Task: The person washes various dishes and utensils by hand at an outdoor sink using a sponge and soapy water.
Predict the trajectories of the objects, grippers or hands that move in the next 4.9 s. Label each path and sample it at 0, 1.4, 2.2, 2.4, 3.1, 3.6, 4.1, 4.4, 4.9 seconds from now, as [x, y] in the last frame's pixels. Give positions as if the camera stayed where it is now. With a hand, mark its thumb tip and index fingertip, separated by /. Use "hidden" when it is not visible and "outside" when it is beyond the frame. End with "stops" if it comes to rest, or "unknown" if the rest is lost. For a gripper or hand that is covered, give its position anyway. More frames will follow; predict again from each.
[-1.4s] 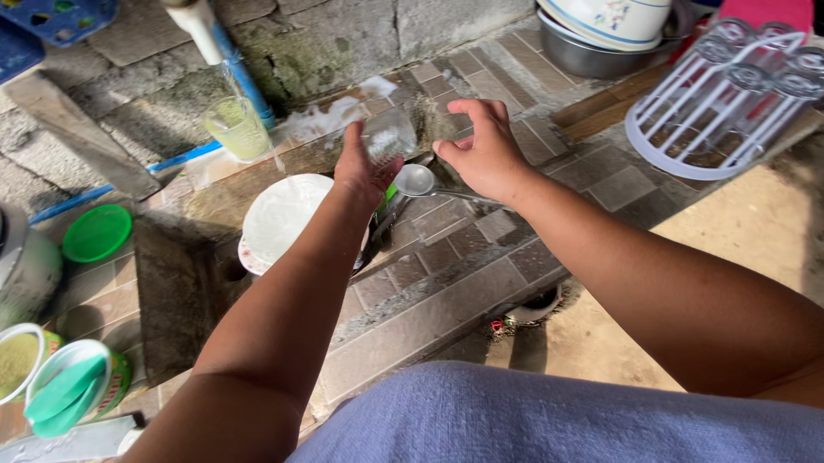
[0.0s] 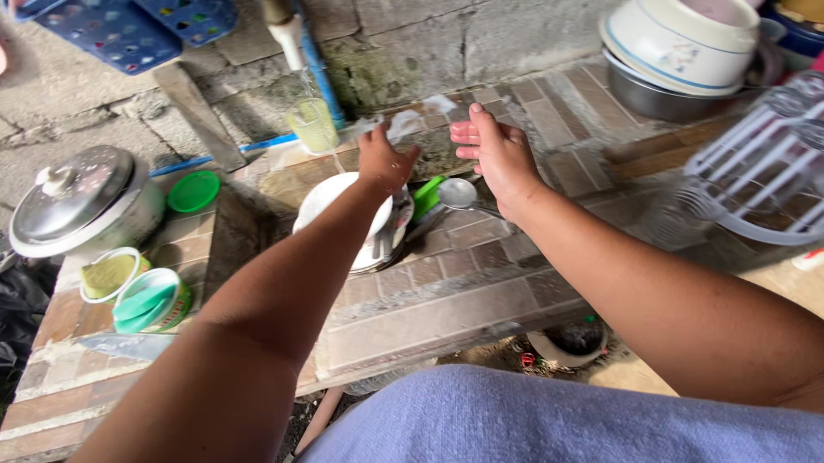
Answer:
green patterned glass mug: [314, 126] [355, 134] [383, 125] [360, 145] [363, 137] [356, 143] [334, 141] [367, 128] [355, 140]
left hand: [419, 151]/[386, 123] [335, 137]/[346, 132] [350, 117]/[394, 124] [324, 112]/[374, 129] [333, 119]/[373, 130] [335, 131]/[371, 138] [395, 175]/[402, 181] [387, 141]/[400, 146] [329, 123]/[365, 122]
right hand: [475, 107]/[453, 132] [336, 172]/[357, 135] [365, 160]/[402, 122] [352, 147]/[364, 100] [370, 175]/[380, 156] [347, 173]/[361, 118] [372, 152]/[305, 128] [356, 160]/[377, 89] [341, 157]/[357, 140]

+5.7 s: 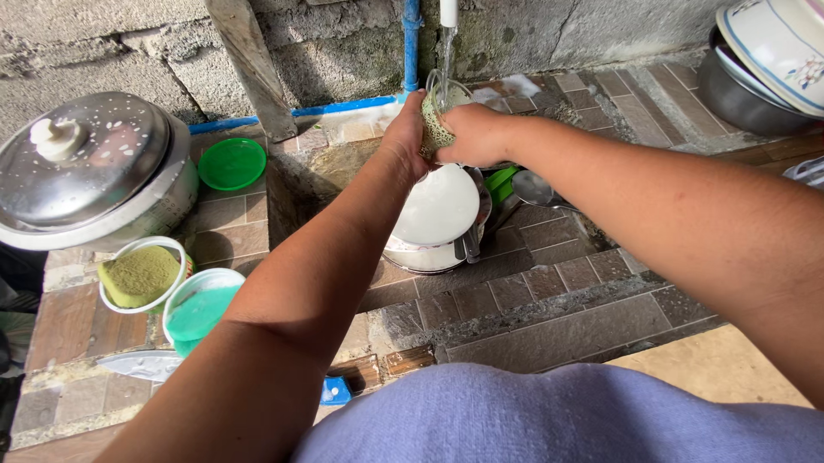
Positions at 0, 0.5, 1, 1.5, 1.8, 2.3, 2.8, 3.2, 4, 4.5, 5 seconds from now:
green patterned glass mug: [442, 116] [445, 110] [467, 116] [454, 131] [458, 105] [441, 111] [467, 103] [457, 117] [443, 151] [446, 111] [455, 114]
left hand: [421, 90]/[442, 110] [433, 139]/[449, 148] [433, 105]/[437, 119] [482, 96]/[476, 106] [441, 53]/[446, 60] [425, 122]/[435, 131] [471, 85]/[444, 90] [439, 73]/[481, 112] [424, 103]/[459, 131] [451, 87]/[416, 105] [408, 141]/[419, 145]
right hand: [444, 163]/[456, 145] [431, 149]/[449, 82] [479, 163]/[477, 84] [438, 166]/[469, 97] [435, 142]/[459, 91] [460, 151]/[431, 72] [459, 118]/[475, 94] [492, 118]/[488, 131] [413, 84]/[400, 84] [463, 127]/[459, 137] [464, 150]/[467, 80]

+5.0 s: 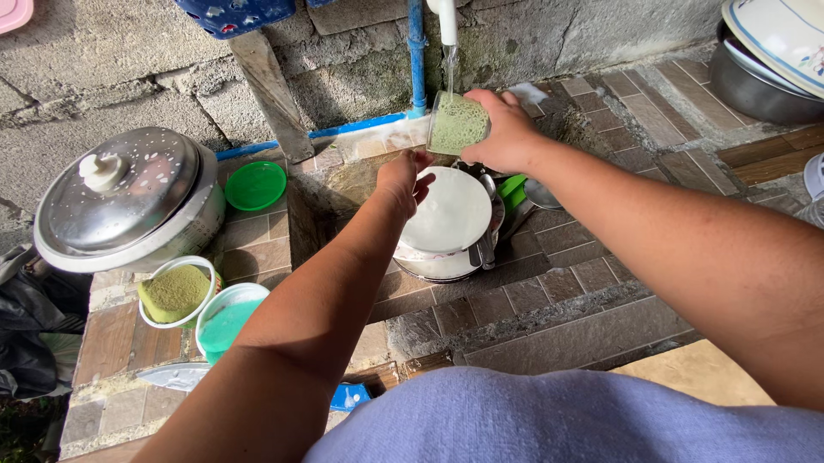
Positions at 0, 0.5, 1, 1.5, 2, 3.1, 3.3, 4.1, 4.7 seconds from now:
green patterned glass mug: [457, 125] [477, 110] [458, 143] [447, 103] [467, 117] [424, 126] [439, 118] [472, 116] [472, 130]
left hand: [412, 153]/[424, 156] [437, 102]/[444, 106] [488, 121]/[480, 131] [381, 97]/[387, 97] [415, 111]/[457, 124] [421, 164]/[432, 164] [430, 144]/[441, 148] [494, 103]/[438, 91] [488, 112]/[458, 108]
right hand: [467, 160]/[467, 92] [498, 149]/[484, 83] [455, 173]/[473, 107] [460, 144]/[459, 74] [471, 160]/[483, 92] [465, 150]/[421, 89] [467, 155]/[441, 84] [486, 167]/[497, 143] [503, 156]/[504, 144]

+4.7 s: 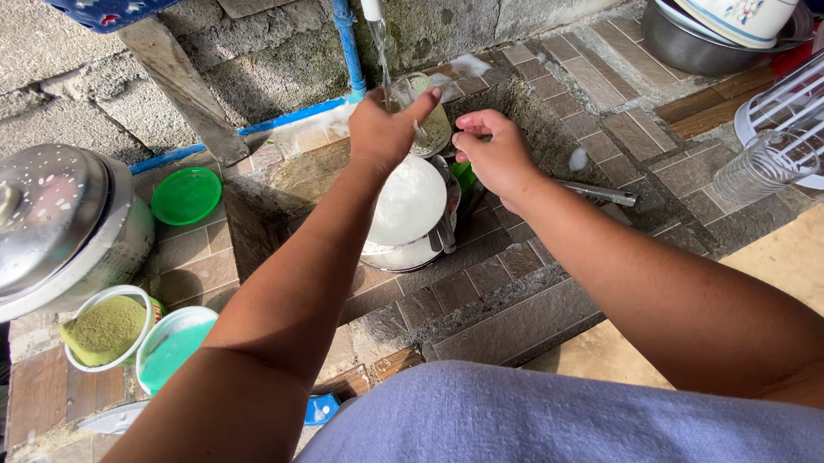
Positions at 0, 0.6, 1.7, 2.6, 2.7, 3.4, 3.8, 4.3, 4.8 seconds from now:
green patterned glass mug: [422, 114] [410, 103] [415, 115] [405, 107] [403, 112] [665, 116] [701, 130] [708, 136] [735, 131]
clear ribbed drinking glass: [757, 170] [757, 170] [757, 170] [757, 170] [757, 170] [757, 170] [765, 171] [748, 171] [773, 171]
left hand: [436, 95]/[406, 93] [384, 67]/[392, 100] [403, 72]/[404, 105] [363, 98]/[417, 106] [360, 118]/[419, 111] [657, 131]/[603, 80] [683, 153]/[650, 91] [692, 160]/[663, 93] [612, 144]/[580, 111]
right hand: [457, 139]/[457, 126] [445, 153]/[443, 143] [441, 164]/[439, 160] [467, 162]/[461, 160] [485, 165]/[477, 163] [706, 164]/[784, 134] [699, 185]/[754, 162] [704, 188]/[755, 157] [653, 149]/[678, 122]

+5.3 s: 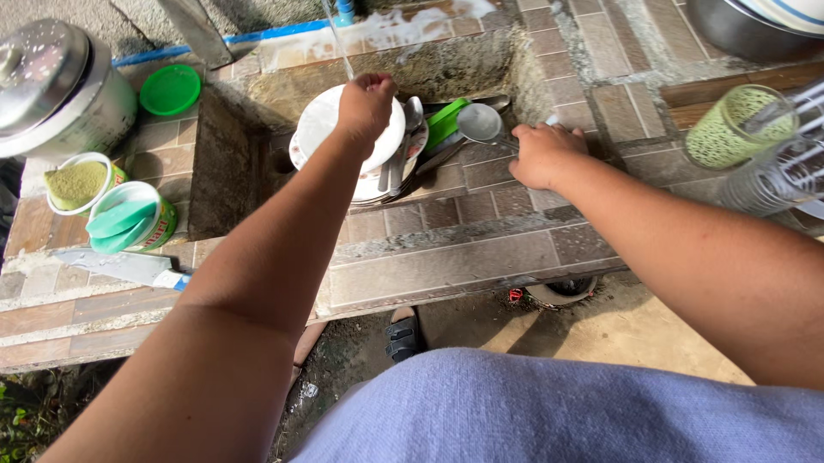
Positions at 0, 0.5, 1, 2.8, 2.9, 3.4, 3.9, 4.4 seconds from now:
metal ladle: [497, 132] [478, 91] [445, 125] [492, 134] stops
white bowl: [348, 130] [348, 130] [343, 126] [363, 55] [343, 69] [346, 122] [145, 160] outside
teal sponge: [122, 223] [122, 223] [122, 223] [122, 223] [122, 223] [122, 223] [121, 208] [120, 193]
left hand: [394, 81]/[395, 82] [378, 61]/[388, 73] [402, 184]/[395, 181] [310, 7]/[332, 38] [295, 29]/[315, 57] [291, 89]/[314, 101] [63, 168]/[123, 171] outside
right hand: [513, 165]/[518, 132] [524, 136]/[527, 111] [469, 163]/[473, 158] outside outside outside [266, 124]/[260, 127] [166, 198]/[161, 175]

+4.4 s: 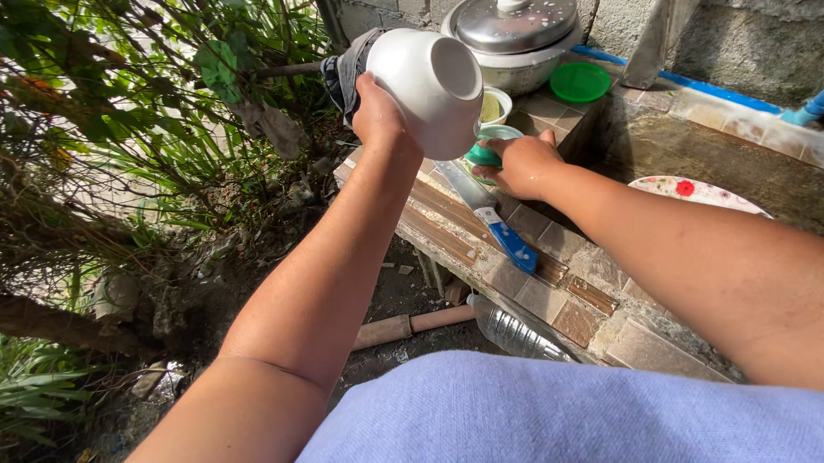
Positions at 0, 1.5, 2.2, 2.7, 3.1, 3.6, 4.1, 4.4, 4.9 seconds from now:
white bowl: [426, 93] [623, 165] [624, 190] [594, 148] [635, 209] [605, 194] [636, 167] [619, 168] [636, 168]
teal sponge: [485, 154] [685, 100] [617, 140] [658, 134] [641, 119] [700, 140] [702, 135] [703, 131] hidden
kitchen knife with blue handle: [482, 206] [482, 206] [482, 206] [482, 206] [482, 206] [482, 206] [482, 206] [482, 206] [457, 196]
left hand: [366, 71]/[389, 89] [579, 114]/[602, 134] [558, 119]/[599, 140] [541, 117]/[574, 131] [579, 145]/[608, 168] [529, 146]/[574, 160] [567, 128]/[616, 135] [555, 127]/[613, 133] [531, 220]/[528, 221]
right hand: [478, 170]/[481, 151] [700, 123]/[692, 89] [591, 210]/[579, 180] [595, 196]/[592, 165] [593, 163]/[589, 140] [706, 123]/[700, 127] [656, 141]/[624, 132] [721, 98]/[623, 119] [677, 115]/[654, 115]

